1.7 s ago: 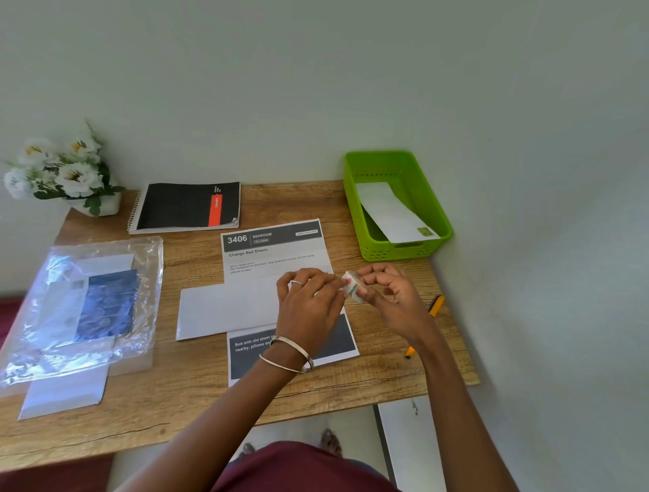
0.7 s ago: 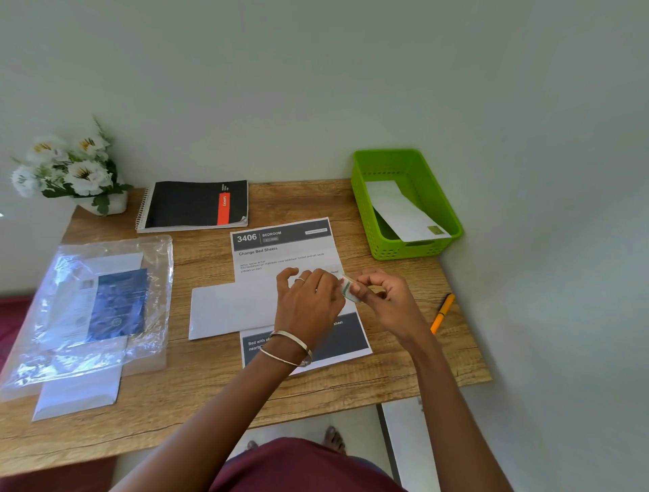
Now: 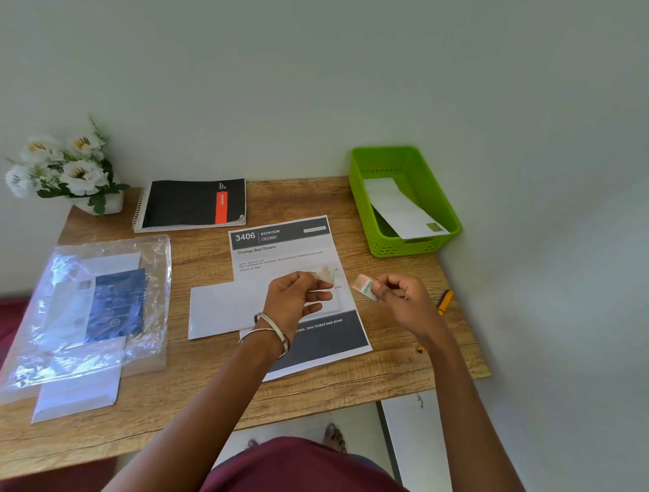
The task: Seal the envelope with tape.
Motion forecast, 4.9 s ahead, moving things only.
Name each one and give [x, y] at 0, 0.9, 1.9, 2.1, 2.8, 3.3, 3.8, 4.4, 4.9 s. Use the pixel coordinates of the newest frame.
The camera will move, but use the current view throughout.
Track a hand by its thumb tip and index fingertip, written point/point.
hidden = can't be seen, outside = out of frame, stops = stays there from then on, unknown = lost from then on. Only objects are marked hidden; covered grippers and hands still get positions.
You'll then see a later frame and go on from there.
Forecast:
small tape roll: [365, 287] [405, 287] stops
left hand: [312, 274]/[327, 277] [312, 281]/[323, 288] [310, 280]/[306, 270] [310, 277]/[306, 270] [314, 271]/[313, 270] stops
right hand: [373, 283]/[369, 290] [318, 291]/[320, 275] [317, 272]/[331, 262] [318, 271]/[334, 260] [319, 271]/[330, 253] [321, 271]/[330, 254] [320, 274]/[330, 253] [320, 264]/[336, 253] [321, 277]/[330, 247]

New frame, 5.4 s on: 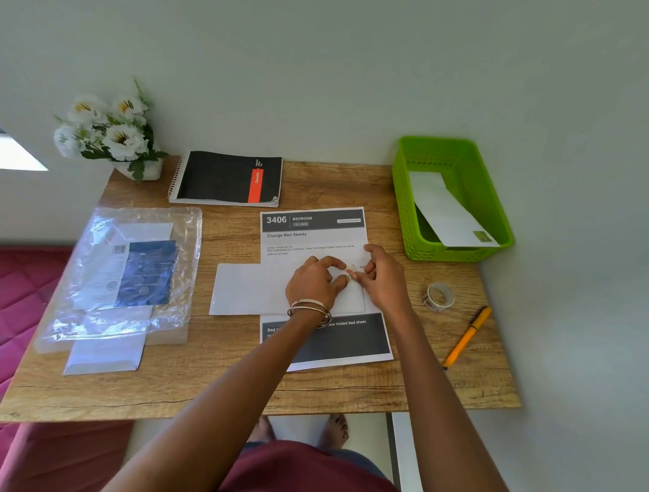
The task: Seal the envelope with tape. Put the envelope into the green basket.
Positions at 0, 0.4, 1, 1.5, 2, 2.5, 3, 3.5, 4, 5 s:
small piece of printed tape: [351, 271] [351, 270] [351, 274] [349, 271] [349, 274] [353, 273] [358, 266] [489, 246] stops
white envelope: [281, 289] [281, 289] [281, 286] [280, 286] [279, 286] [290, 287] [291, 278] [388, 223] [466, 218] [453, 219]
left hand: [347, 271]/[343, 264] [345, 276]/[343, 265] [344, 272]/[343, 267] [341, 277]/[345, 266] [337, 279]/[335, 263] [249, 289]/[226, 271] [234, 271]/[207, 246] [281, 196]/[276, 187] [326, 235]/[327, 234] [300, 273]/[298, 262]
right hand: [350, 270]/[364, 244] [350, 273]/[366, 243] [348, 274]/[368, 245] [346, 274]/[368, 245] [348, 269]/[369, 246] [345, 289]/[366, 277] [350, 282]/[354, 277] [467, 252]/[466, 246] [500, 233]/[499, 237] [382, 284]/[389, 276]

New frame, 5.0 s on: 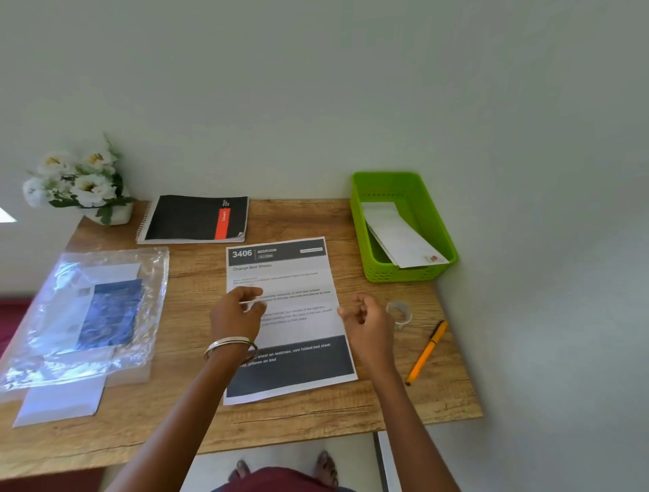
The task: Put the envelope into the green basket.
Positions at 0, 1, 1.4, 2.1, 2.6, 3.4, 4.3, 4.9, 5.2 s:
printed paper sheet: [286, 310] [271, 314] [269, 312] [275, 308] [276, 306] [270, 309] [270, 319] stops
left hand: [263, 300]/[261, 291] [234, 408]/[253, 337] [232, 354]/[233, 329] [244, 349]/[245, 327] [242, 345]/[239, 319] [229, 342]/[222, 294] [232, 337]/[233, 292] stops
right hand: [341, 305]/[348, 297] [317, 323]/[333, 319] [354, 346]/[340, 325] [280, 344]/[280, 317] [298, 353]/[317, 313] [309, 277]/[315, 260] [306, 295]/[298, 287] [310, 295]/[319, 271] [311, 300]/[317, 276]

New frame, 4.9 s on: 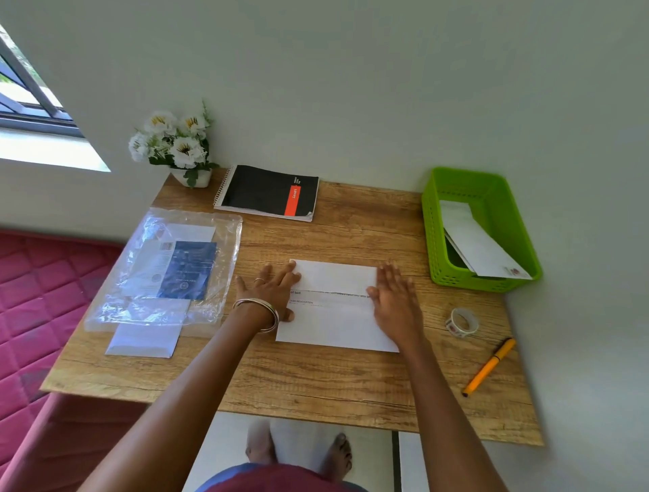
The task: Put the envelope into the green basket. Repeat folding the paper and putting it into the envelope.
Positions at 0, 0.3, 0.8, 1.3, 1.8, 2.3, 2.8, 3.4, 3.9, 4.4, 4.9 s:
printed paper sheet: [338, 303] [337, 302] [342, 303] [342, 296] [336, 281] [340, 282] [343, 283] [330, 277] [374, 269] stops
left hand: [290, 314]/[297, 271] [288, 313]/[298, 271] [287, 309]/[313, 280] [301, 362]/[314, 293] [298, 282]/[295, 272] [299, 286]/[309, 263] [299, 285]/[310, 261] [238, 297]/[246, 285] [159, 335]/[85, 319] [151, 350]/[99, 318] [129, 349]/[100, 312]
right hand: [372, 285]/[383, 263] [372, 290]/[381, 268] [351, 355]/[348, 333] [355, 349]/[343, 332] [377, 277]/[374, 260] [321, 289]/[325, 264] [362, 292]/[382, 268] [352, 291]/[374, 270] [200, 307]/[205, 285] [187, 310]/[193, 291] [188, 311]/[193, 290]

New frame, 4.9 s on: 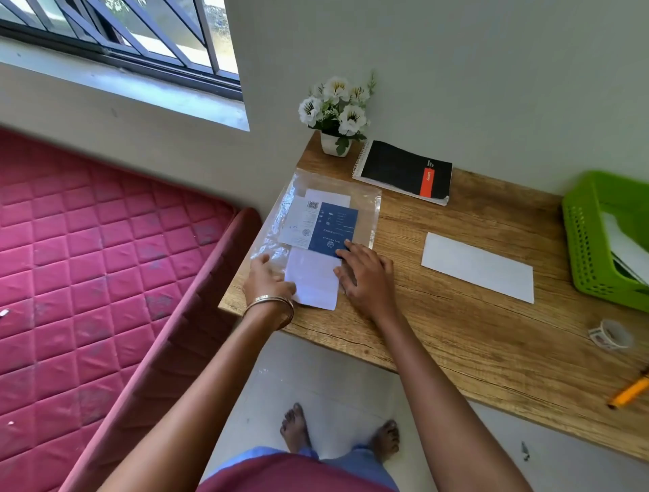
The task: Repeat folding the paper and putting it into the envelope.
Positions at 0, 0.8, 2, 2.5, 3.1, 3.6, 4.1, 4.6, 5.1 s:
printed paper sheet: [478, 267] [478, 267] [478, 267] [478, 267] [478, 267] [478, 267] [478, 267] [478, 267] [451, 266]
white envelope: [316, 256] [321, 230] [458, 284] [439, 268] [441, 283] [447, 296] [448, 298] [428, 290] [403, 265]
left hand: [293, 289]/[267, 253] [312, 177]/[325, 169] [469, 248]/[472, 235] [485, 291]/[472, 224] [474, 324]/[486, 249] [480, 334]/[501, 257] [442, 331]/[455, 265] [470, 327]/[473, 266] [439, 293]/[432, 236]
right hand: [338, 267]/[340, 250] [341, 270]/[339, 253] [498, 285]/[502, 267] [525, 279]/[525, 270] [519, 291]/[518, 282] [512, 300]/[509, 294] [516, 314]/[518, 303] [497, 307]/[493, 297] [521, 270]/[536, 290]

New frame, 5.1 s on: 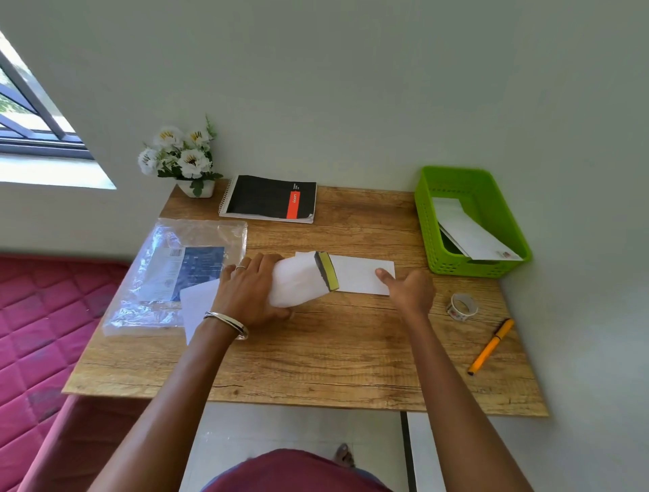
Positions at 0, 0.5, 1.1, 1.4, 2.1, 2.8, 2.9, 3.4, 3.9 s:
printed paper sheet: [350, 274] [354, 275] [389, 240] [411, 244] [389, 282] hidden hidden hidden hidden
white envelope: [260, 292] [261, 288] [263, 283] [267, 283] [264, 290] [301, 302] [302, 302] [306, 302] [330, 338]
left hand: [295, 312]/[280, 258] [297, 310]/[282, 255] [298, 305]/[290, 244] [306, 304]/[291, 246] [304, 314]/[294, 253] [342, 326]/[323, 266] [343, 326]/[324, 265] [356, 326]/[324, 257] [339, 281]/[337, 263]
right hand: [375, 268]/[397, 283] [369, 284]/[404, 277] [432, 258]/[438, 249] [456, 268]/[464, 251] [435, 282]/[429, 265] [377, 275]/[372, 281] [377, 276]/[364, 286] [366, 277]/[377, 258] [376, 280]/[375, 271]

